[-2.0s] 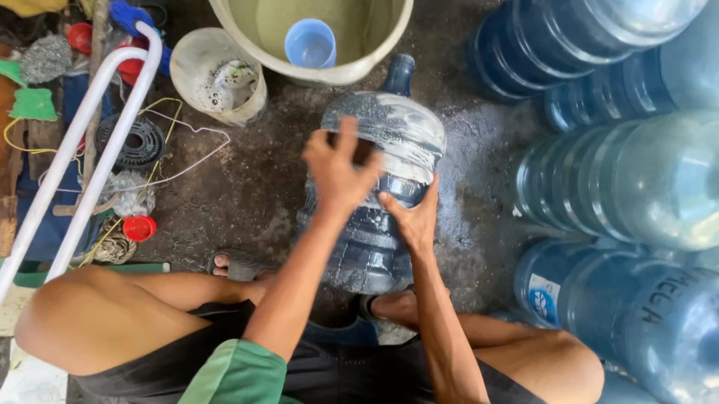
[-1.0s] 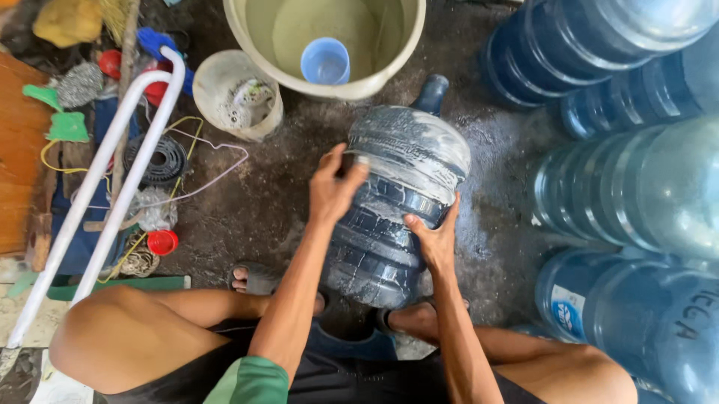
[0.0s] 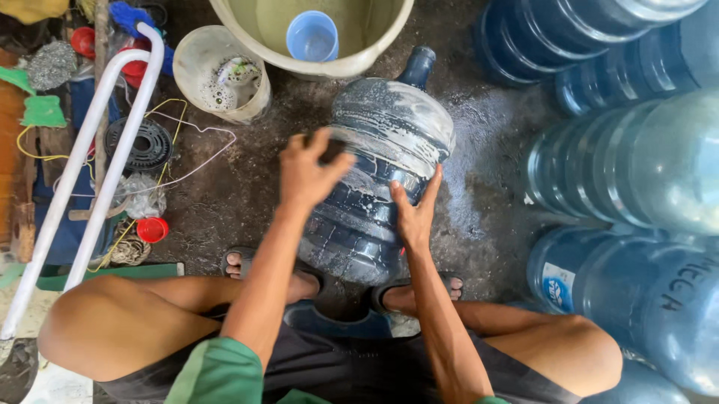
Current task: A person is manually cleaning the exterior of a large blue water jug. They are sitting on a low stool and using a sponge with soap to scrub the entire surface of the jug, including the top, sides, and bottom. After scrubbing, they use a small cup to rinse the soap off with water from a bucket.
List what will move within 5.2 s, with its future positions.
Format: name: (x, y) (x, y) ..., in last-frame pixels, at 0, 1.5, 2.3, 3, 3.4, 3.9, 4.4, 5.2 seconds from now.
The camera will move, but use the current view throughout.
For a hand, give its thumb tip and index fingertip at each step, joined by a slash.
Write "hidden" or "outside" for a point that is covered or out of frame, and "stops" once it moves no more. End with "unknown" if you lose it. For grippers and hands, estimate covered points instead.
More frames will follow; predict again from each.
large blue water jug with red label: (379, 177) (376, 174) (368, 173) stops
dark scrubbing sponge: (329, 149) (319, 162) (350, 166) (387, 183) (355, 164) (315, 185) (345, 197) (319, 182)
left hand: (352, 163)/(332, 134) (341, 168)/(316, 142) (378, 174)/(360, 144) (415, 203)/(404, 167) (385, 179)/(371, 145) (346, 197)/(315, 168) (375, 214)/(344, 172) (344, 200)/(320, 163)
right hand: (391, 184)/(442, 163) (419, 192)/(430, 172) (416, 195)/(429, 174) (412, 208)/(424, 185) (415, 203)/(427, 184) stops

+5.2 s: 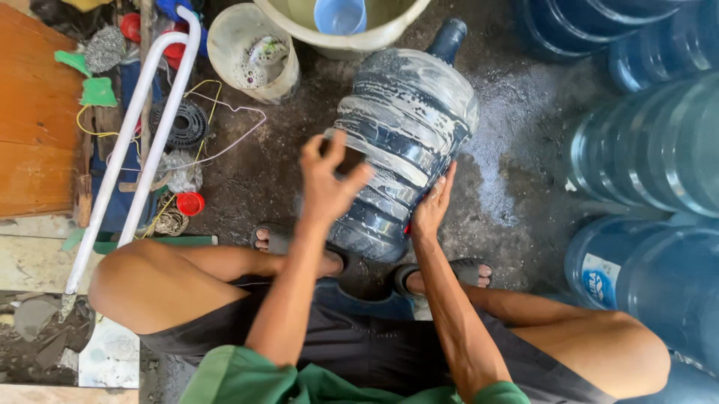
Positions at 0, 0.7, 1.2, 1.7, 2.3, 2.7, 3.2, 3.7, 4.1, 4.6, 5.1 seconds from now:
large blue water jug with red label: (395, 151) (393, 146) (391, 149) (389, 145) (384, 136) (388, 153) (412, 155) (403, 145) (414, 151) (418, 159) (399, 151)
dark scrubbing sponge: (343, 158) (332, 147) (328, 111) (346, 109) (427, 158) (337, 102) (369, 129) (432, 145) (371, 127) (359, 127) (411, 179)
left hand: (367, 177)/(345, 139) (358, 164)/(333, 129) (355, 121)/(326, 94) (366, 125)/(339, 91) (441, 174)/(439, 134) (345, 96)/(338, 87) (392, 141)/(365, 107) (457, 167)/(431, 113) (397, 142)/(374, 108) (367, 123)/(360, 118) (439, 197)/(416, 153)
right hand: (443, 178)/(457, 160) (439, 177)/(454, 158) (435, 178)/(452, 158) (436, 176)/(454, 157) (429, 176)/(446, 157) (437, 177)/(457, 159) (466, 168)/(456, 167) (444, 152)/(480, 138) (462, 147)/(484, 143) (480, 158)/(482, 151) (437, 159)/(467, 149)

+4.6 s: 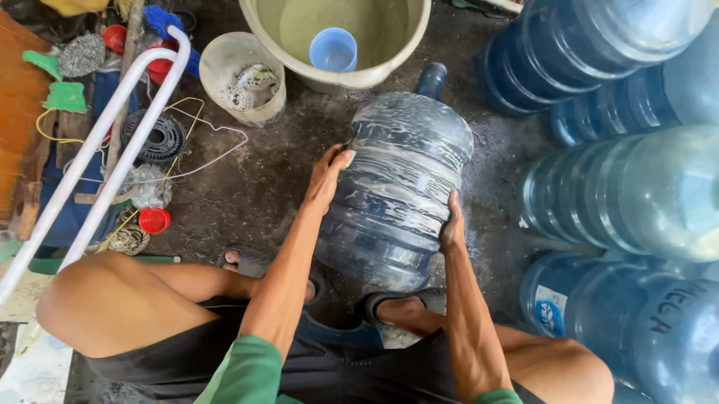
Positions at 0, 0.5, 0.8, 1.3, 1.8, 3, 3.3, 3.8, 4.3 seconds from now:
large blue water jug with red label: (395, 189) (379, 180) (381, 179) (379, 179) (383, 178) (392, 191) (381, 180) (375, 177) (374, 176)
dark scrubbing sponge: (343, 155) (393, 205) (325, 188) (365, 206) (361, 173) (333, 160) (332, 151) (407, 134) (410, 139)
left hand: (352, 152)/(343, 147) (418, 223)/(400, 181) (350, 198)/(322, 172) (390, 228)/(367, 186) (386, 189)/(369, 155) (337, 152)/(336, 147) (347, 149)/(329, 136) (431, 154)/(409, 113) (432, 161)/(411, 116)
right hand: (450, 192)/(452, 186) (415, 189)/(440, 182) (410, 188)/(439, 183) (409, 187)/(438, 183) (415, 191)/(439, 183) (453, 190)/(447, 190) (438, 187)/(440, 189) (391, 181)/(439, 158) (388, 182)/(436, 159)

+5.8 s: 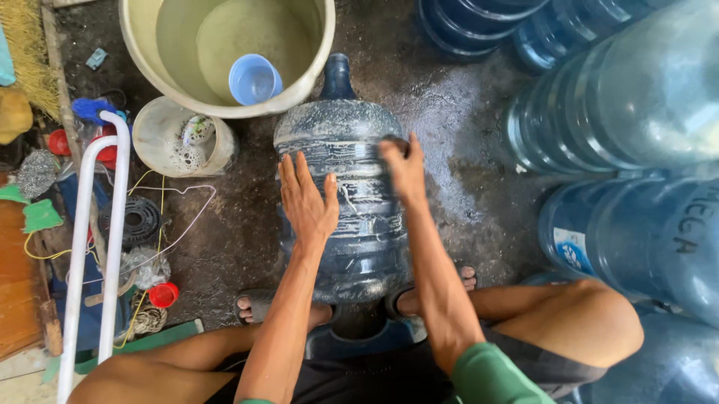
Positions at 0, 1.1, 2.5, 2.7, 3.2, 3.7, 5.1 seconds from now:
large blue water jug with red label: (343, 193) (338, 192) (342, 190) (339, 194) (346, 201) (364, 195) (367, 194)
dark scrubbing sponge: (394, 148) (331, 150) (347, 208) (388, 189) (350, 185) (314, 181) (304, 189)
left hand: (332, 177)/(300, 154) (338, 190)/(304, 161) (318, 180)/(298, 157) (310, 175)/(299, 155) (350, 207)/(336, 176) (323, 185)/(307, 168) (318, 177)/(299, 161)
right hand: (377, 147)/(409, 133) (306, 152)/(365, 113) (324, 227)/(371, 164) (359, 198)/(412, 166) (356, 204)/(358, 174) (374, 195)/(423, 158) (384, 191)/(430, 156)

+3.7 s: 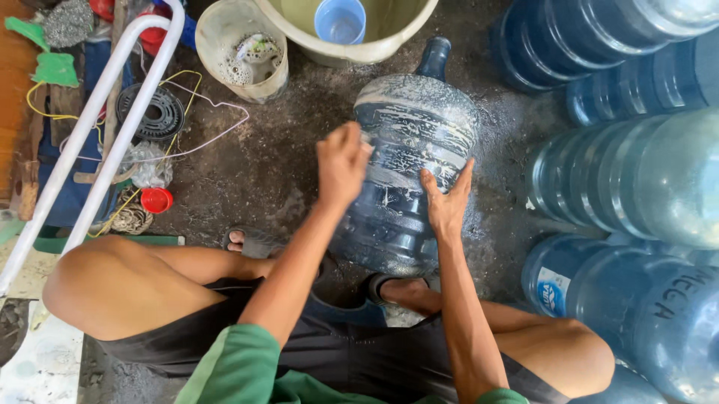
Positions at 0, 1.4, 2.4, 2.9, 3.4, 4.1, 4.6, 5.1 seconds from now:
large blue water jug with red label: (407, 171) (411, 170) (390, 169) (375, 163) (379, 159) (376, 161) (391, 164) (390, 164)
dark scrubbing sponge: (364, 139) (355, 142) (340, 143) (371, 128) (404, 113) (413, 112) (345, 125) (370, 145)
left hand: (370, 146)/(363, 125) (375, 135)/(359, 115) (361, 143)/(332, 125) (452, 159)/(427, 96) (430, 137)/(403, 79) (437, 134)/(431, 80) (368, 130)/(349, 105) (397, 161)/(381, 127)
right hand: (419, 173)/(473, 157) (434, 172)/(482, 157) (452, 182)/(444, 180) (377, 172)/(443, 149) (375, 175)/(446, 145) (374, 171)/(438, 142) (385, 180)/(453, 153) (394, 174)/(452, 152)

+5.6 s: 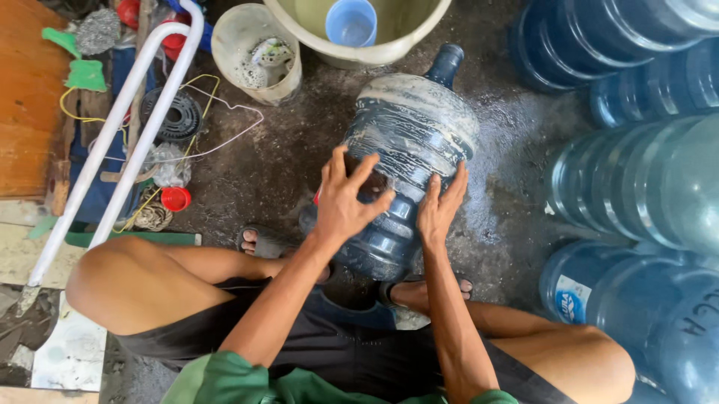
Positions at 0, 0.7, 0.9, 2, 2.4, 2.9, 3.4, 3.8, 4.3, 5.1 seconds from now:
large blue water jug with red label: (395, 171) (380, 171) (389, 173) (380, 171) (386, 165) (396, 157) (397, 155) stops
dark scrubbing sponge: (367, 183) (311, 175) (333, 144) (277, 65) (275, 64) (372, 105) (368, 148) (347, 158) (353, 180) (398, 158)
left hand: (392, 194)/(378, 157) (319, 163)/(313, 160) (347, 140)/(344, 129) (293, 69)/(254, 57) (279, 74)/(267, 71) (370, 136)/(379, 96) (381, 160)/(380, 130) (356, 175)/(349, 147) (362, 193)/(359, 173) (404, 175)/(402, 146)
right hand: (433, 178)/(462, 163) (445, 214)/(441, 210) (427, 228)/(422, 224) (386, 172)/(418, 145) (397, 155)/(423, 135) (397, 152)/(414, 120) (372, 193)/(415, 126) (375, 199)/(417, 123) (380, 198)/(419, 118) (399, 199)/(419, 122)

